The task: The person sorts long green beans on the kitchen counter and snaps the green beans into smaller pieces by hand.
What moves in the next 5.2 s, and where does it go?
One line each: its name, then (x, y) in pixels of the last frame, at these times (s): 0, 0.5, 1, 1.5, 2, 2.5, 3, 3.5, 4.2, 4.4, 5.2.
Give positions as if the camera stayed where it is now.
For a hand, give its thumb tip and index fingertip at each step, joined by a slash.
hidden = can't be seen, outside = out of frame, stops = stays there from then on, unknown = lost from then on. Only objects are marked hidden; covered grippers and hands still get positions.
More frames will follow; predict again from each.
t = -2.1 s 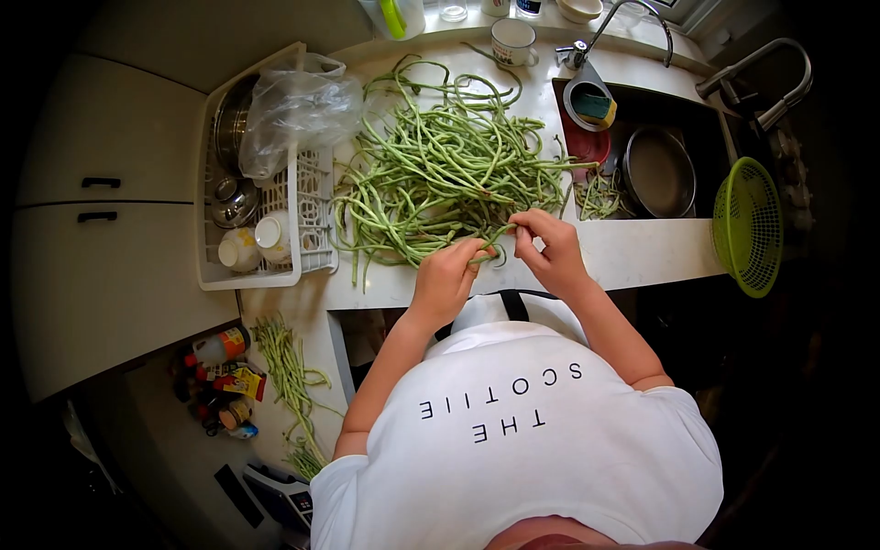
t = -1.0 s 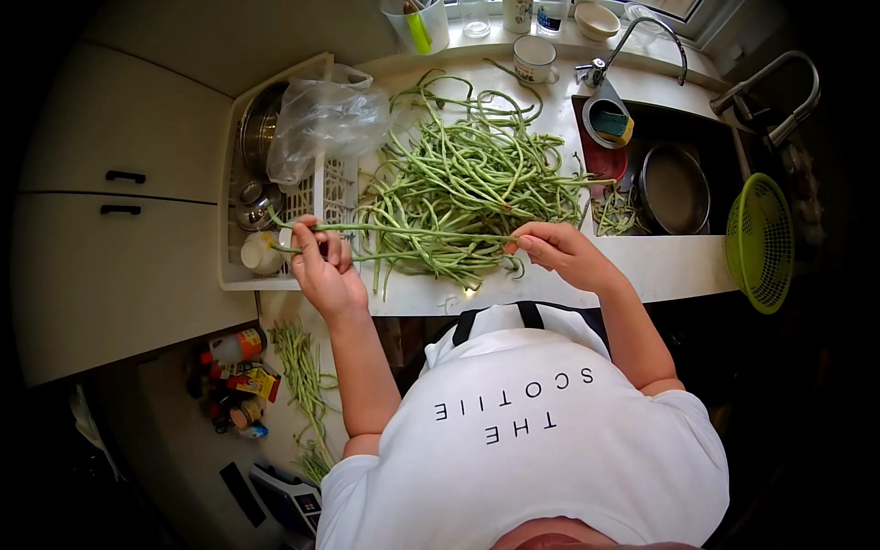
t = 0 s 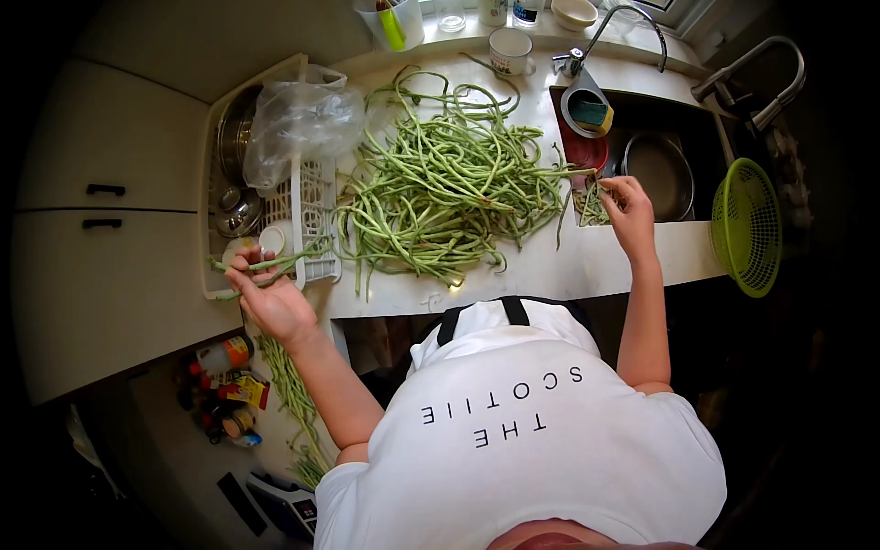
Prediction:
bunch of long green beans: (272, 265) (290, 290) (319, 278) (413, 241) (353, 234) (315, 239) (308, 248) (309, 245) (388, 240) (387, 243) (425, 267)
left hand: (224, 269)/(243, 257) (249, 269)/(267, 258) (294, 240)/(318, 227) (396, 201)/(429, 195) (335, 206)/(316, 190) (272, 220)/(283, 195) (248, 239)/(260, 222) (257, 234)/(276, 222) (383, 211)/(408, 212) (382, 219)/(411, 210) (444, 239)/(452, 247)
right hand: (604, 192)/(604, 187) (558, 204)/(558, 199) (550, 175)/(554, 186) (466, 282)/(470, 273) (499, 301)/(502, 295) (528, 256)/(518, 247) (540, 237)/(524, 217) (559, 212)/(553, 216) (458, 247)/(437, 229) (451, 234)/(444, 259) (472, 224)/(456, 205)

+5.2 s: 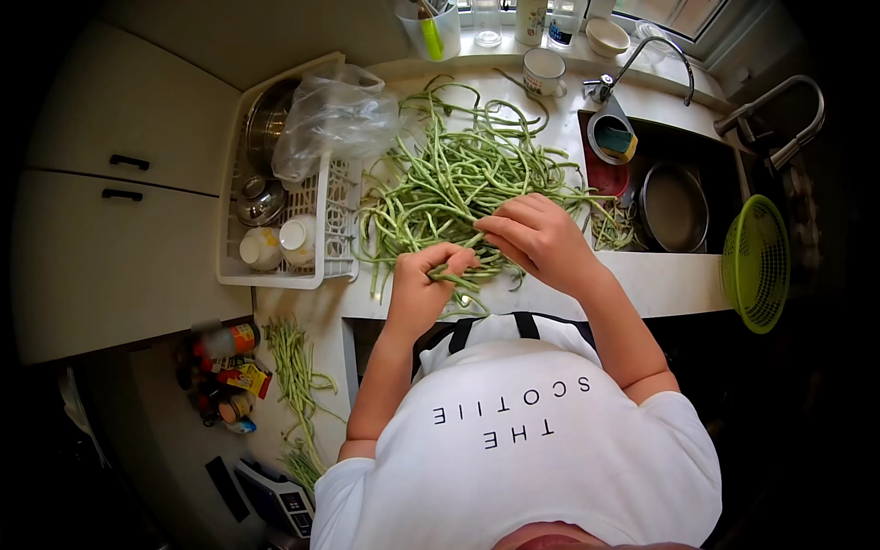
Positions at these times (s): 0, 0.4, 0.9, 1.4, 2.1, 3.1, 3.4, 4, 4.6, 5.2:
bunch of long green beans: (448, 276) (462, 281) (409, 241) (393, 257) (306, 295) (449, 257) (413, 237) (381, 249) (387, 247) (337, 257)
left hand: (471, 251)/(476, 259) (483, 257)/(492, 271) (389, 210)/(415, 215) (344, 215)/(362, 224) (257, 263)/(276, 276) (463, 241)/(465, 234) (416, 223)/(433, 223) (349, 220)/(366, 208) (357, 226)/(376, 215) (291, 234)/(305, 219)
right hand: (498, 239)/(486, 219) (502, 242)/(499, 235) (574, 202)/(587, 165) (449, 279)/(443, 282) (500, 236)/(502, 228) (499, 245)/(482, 227) (505, 219)/(485, 199) (493, 233)/(458, 243) (505, 233)/(502, 245) (640, 214)/(640, 210)

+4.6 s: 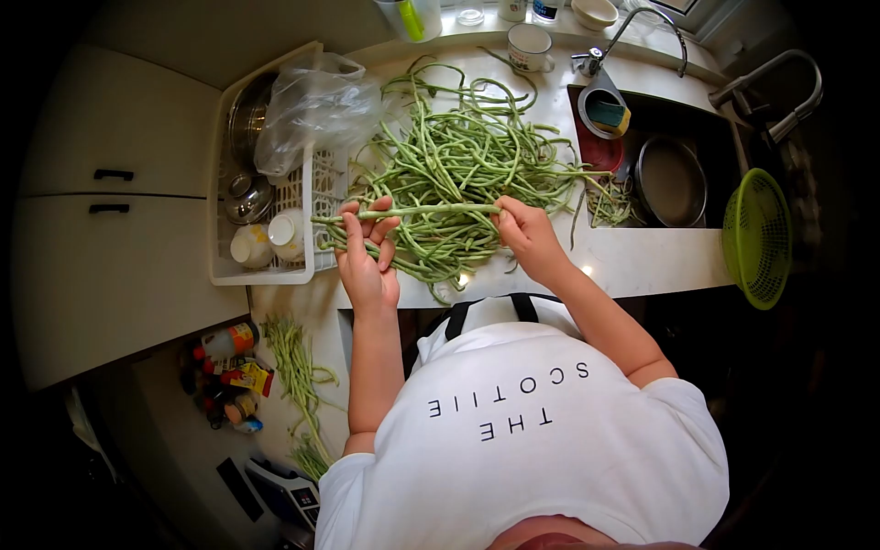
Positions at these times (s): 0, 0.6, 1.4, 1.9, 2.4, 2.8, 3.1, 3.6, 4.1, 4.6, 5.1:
bunch of long green beans: (374, 236) (323, 251) (411, 251) (419, 223) (402, 226) (387, 226) (452, 251) (461, 246) (450, 242) (393, 215) (320, 242)
left hand: (342, 217)/(360, 205) (276, 231)/(288, 214) (424, 225)/(455, 232) (461, 214)/(470, 184) (442, 206)/(442, 189) (404, 194)/(419, 200) (469, 221)/(473, 193) (487, 229)/(483, 225) (475, 220)/(473, 219) (375, 174)/(405, 165) (256, 224)/(263, 224)
right hand: (496, 214)/(493, 227) (637, 189)/(636, 185) (535, 220)/(540, 210) (506, 269)/(509, 258) (508, 266)/(509, 262) (525, 243)/(509, 230) (518, 237)/(501, 196) (522, 232)/(506, 225) (580, 186)/(570, 202) (482, 242)/(458, 209) (486, 238)/(471, 226)

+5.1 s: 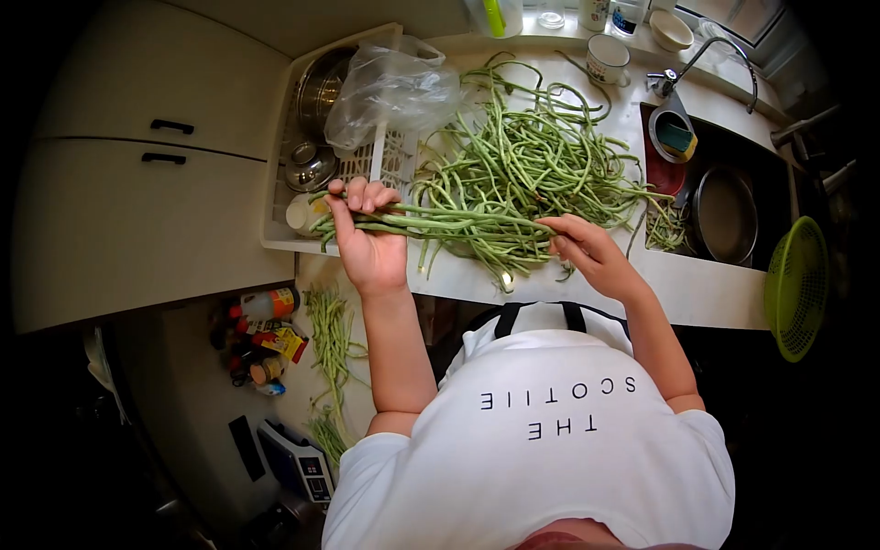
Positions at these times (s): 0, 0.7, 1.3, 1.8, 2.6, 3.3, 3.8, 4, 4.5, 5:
bunch of long green beans: (392, 221) (397, 241) (395, 252) (309, 281) (351, 295) (439, 212) (442, 197) (434, 201) (377, 216) (372, 231)
left hand: (327, 194)/(336, 194) (339, 200)/(343, 205) (336, 216)/(339, 222) (236, 279)/(245, 276) (339, 262)/(353, 252) (424, 170)/(443, 155) (433, 169)/(449, 144) (426, 174)/(440, 148) (316, 204)/(328, 171) (296, 211)/(302, 206)
right hand: (555, 243)/(541, 230) (581, 280)/(560, 267) (600, 232)/(589, 214) (657, 221)/(655, 208) (485, 230)/(484, 239) (591, 300)/(586, 295) (601, 286)/(596, 285) (606, 287)/(602, 284) (641, 242)/(636, 237) (631, 246)/(629, 231)

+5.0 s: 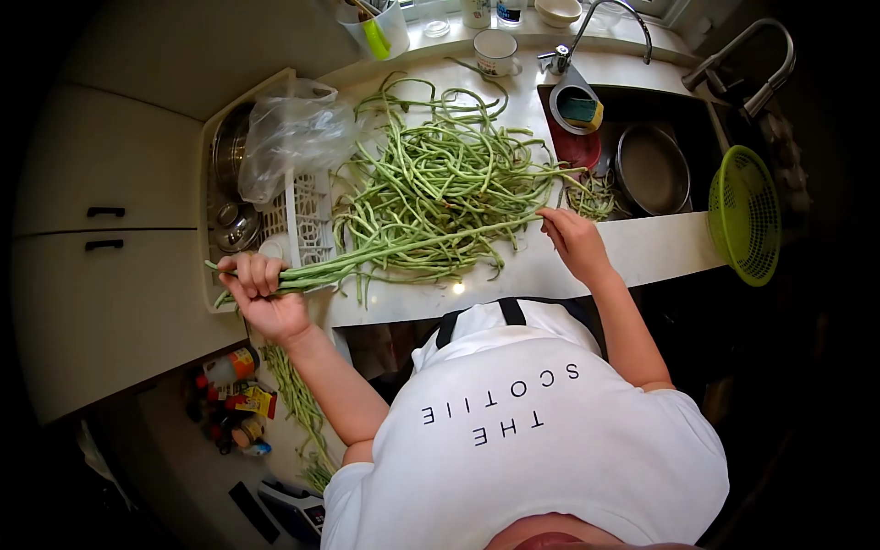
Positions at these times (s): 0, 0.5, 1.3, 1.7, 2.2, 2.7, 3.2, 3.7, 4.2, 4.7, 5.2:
bunch of long green beans: (286, 278) (267, 291) (318, 289) (400, 247) (397, 253) (419, 254) (403, 245) (337, 270) (339, 269) (444, 251) (338, 277)
left hand: (220, 274)/(222, 269) (199, 295)/(199, 284) (283, 255)/(298, 236) (414, 209)/(427, 197) (408, 230)/(421, 220) (446, 235)/(455, 226) (407, 215)/(418, 202) (320, 230)/(317, 214) (322, 224)/(320, 208) (460, 249)/(471, 244) (254, 252)/(278, 258)
right hand: (548, 227)/(541, 213) (601, 196)/(604, 180) (524, 144)/(519, 129) (458, 241)/(458, 215) (489, 202)/(461, 178) (502, 186)/(495, 190) (490, 245)/(466, 217) (527, 219)/(509, 206) (542, 217)/(526, 201) (476, 236)/(462, 209) (444, 284)/(432, 266)

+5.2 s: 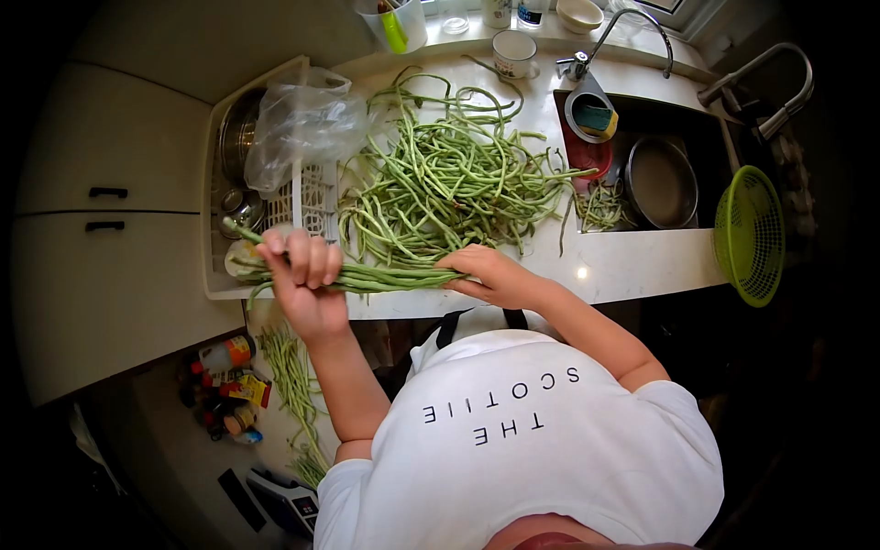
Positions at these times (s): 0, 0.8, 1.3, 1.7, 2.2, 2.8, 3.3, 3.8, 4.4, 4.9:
bunch of long green beans: (344, 275) (266, 331) (287, 318) (410, 254) (340, 262) (303, 279) (295, 284) (276, 291) (294, 280) (389, 257)
single long green bean: hidden hidden (448, 201) (428, 215) (388, 239) (393, 239) (362, 242) (363, 255) (431, 237) (414, 214)
left hand: (259, 246)/(284, 254) (193, 319)/(205, 317) (239, 285)/(253, 276) (439, 244)/(441, 228) (330, 230)/(339, 219) (262, 244)/(281, 240) (254, 249)/(261, 232) (222, 268)/(223, 246) (285, 242)/(272, 231) (399, 219)/(424, 206)
right hand: (450, 287)/(439, 268) (483, 199)/(480, 192) (483, 195)/(477, 189) (462, 232)/(445, 216) (447, 253)/(434, 237) (469, 225)/(447, 226) (487, 246)/(468, 218) (506, 230)/(487, 219) (547, 206)/(512, 195) (449, 254)/(445, 259)

